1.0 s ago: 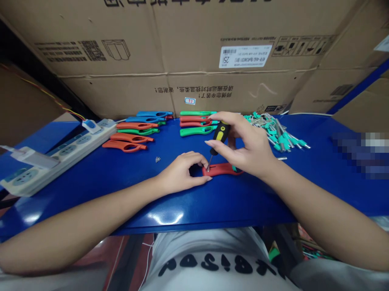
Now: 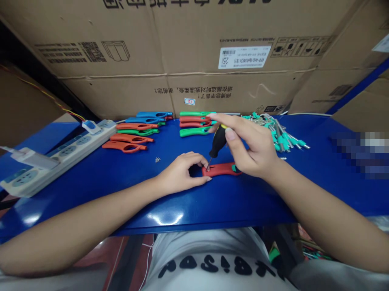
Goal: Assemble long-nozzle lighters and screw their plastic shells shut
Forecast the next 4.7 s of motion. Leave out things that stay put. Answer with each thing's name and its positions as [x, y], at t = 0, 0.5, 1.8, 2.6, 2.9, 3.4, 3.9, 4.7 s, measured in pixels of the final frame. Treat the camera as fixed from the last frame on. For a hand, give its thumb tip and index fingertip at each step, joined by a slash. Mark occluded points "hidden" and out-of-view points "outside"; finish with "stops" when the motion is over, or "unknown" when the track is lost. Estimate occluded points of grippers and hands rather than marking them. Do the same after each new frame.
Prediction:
right hand: [224, 136]/[207, 120] [225, 136]/[207, 121] [222, 136]/[204, 116] [227, 135]/[204, 120] [214, 148]/[207, 133] [223, 140]/[204, 125] [224, 132]/[204, 115] [224, 139]/[206, 128]

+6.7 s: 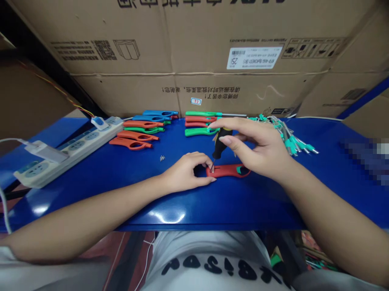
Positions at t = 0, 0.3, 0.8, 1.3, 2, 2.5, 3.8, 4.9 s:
right hand: [223, 139]/[210, 127] [233, 133]/[212, 115] [230, 133]/[210, 118] [225, 140]/[209, 123] [216, 150]/[211, 133] [218, 148]/[208, 132] [218, 152]/[208, 137] [229, 139]/[206, 127]

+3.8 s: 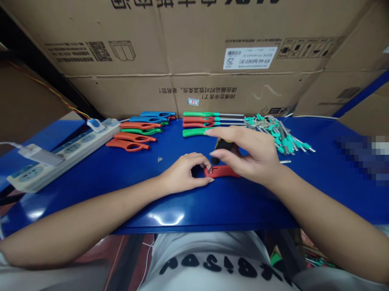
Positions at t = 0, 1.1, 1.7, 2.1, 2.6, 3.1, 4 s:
right hand: [215, 153]/[204, 137] [226, 139]/[202, 127] [217, 146]/[207, 134] [217, 142]/[207, 125] [211, 152]/[210, 144] [210, 149]/[207, 137] [203, 152]/[197, 135]

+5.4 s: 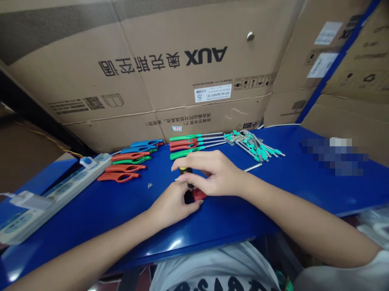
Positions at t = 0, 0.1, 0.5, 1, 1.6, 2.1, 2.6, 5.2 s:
black and yellow screwdriver: [187, 175] [190, 181] [187, 178] [197, 167] [201, 164] [283, 124] [273, 138] hidden
red long-nozzle lighter: [201, 193] [200, 196] [201, 195] [208, 189] [203, 190] [203, 187] [195, 164] [188, 147]
left hand: [200, 199]/[200, 193] [200, 198]/[200, 192] [201, 198]/[201, 193] [200, 198]/[201, 194] [194, 199]/[197, 193] [188, 195]/[194, 191] [185, 164]/[188, 165] [185, 151]/[186, 143]
right hand: [178, 179]/[173, 174] [173, 186]/[176, 176] [179, 183]/[176, 182] [183, 169]/[186, 167] [183, 172]/[195, 164] [279, 123]/[278, 121] [272, 148]/[270, 140] unknown

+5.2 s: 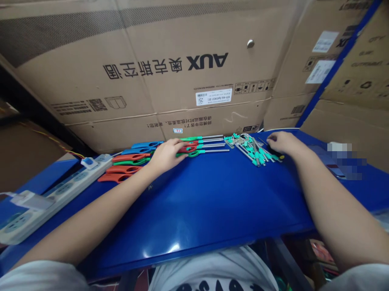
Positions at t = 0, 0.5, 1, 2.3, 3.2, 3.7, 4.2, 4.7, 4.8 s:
orange lighter shell half: [130, 158] [134, 157] [138, 149] [200, 183] [196, 177] [197, 177] [205, 176] [201, 191] [200, 191]
orange lighter shell half: hidden hidden [138, 150] [198, 186] [195, 180] [196, 180] [185, 177] [195, 175] [193, 173]
left hand: [186, 153]/[186, 145] [138, 159]/[134, 157] [138, 152]/[136, 153] [191, 194]/[194, 182] [192, 186]/[193, 174] [192, 185]/[193, 172] [188, 182]/[188, 167] [192, 182]/[193, 174] [194, 185]/[195, 177]

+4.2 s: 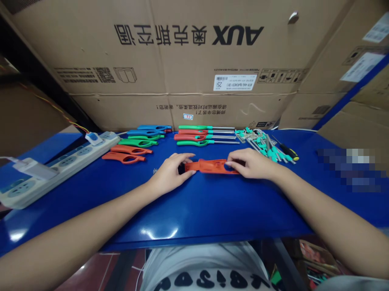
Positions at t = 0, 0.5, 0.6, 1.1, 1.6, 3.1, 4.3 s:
orange lighter shell half: [215, 167] [209, 182] [209, 182] [210, 179] [209, 177] [203, 177] [203, 177]
orange lighter shell half: [196, 166] [208, 165] stops
left hand: [195, 171]/[196, 156] [200, 172]/[201, 163] [202, 175]/[204, 167] [200, 183]/[203, 176] [201, 184]/[200, 176] [193, 182]/[196, 177] [193, 182]/[196, 177]
right hand: [227, 164]/[231, 168] [219, 177]/[234, 178] [219, 176]/[233, 178] [276, 140]/[272, 137] [269, 148]/[273, 149] unknown

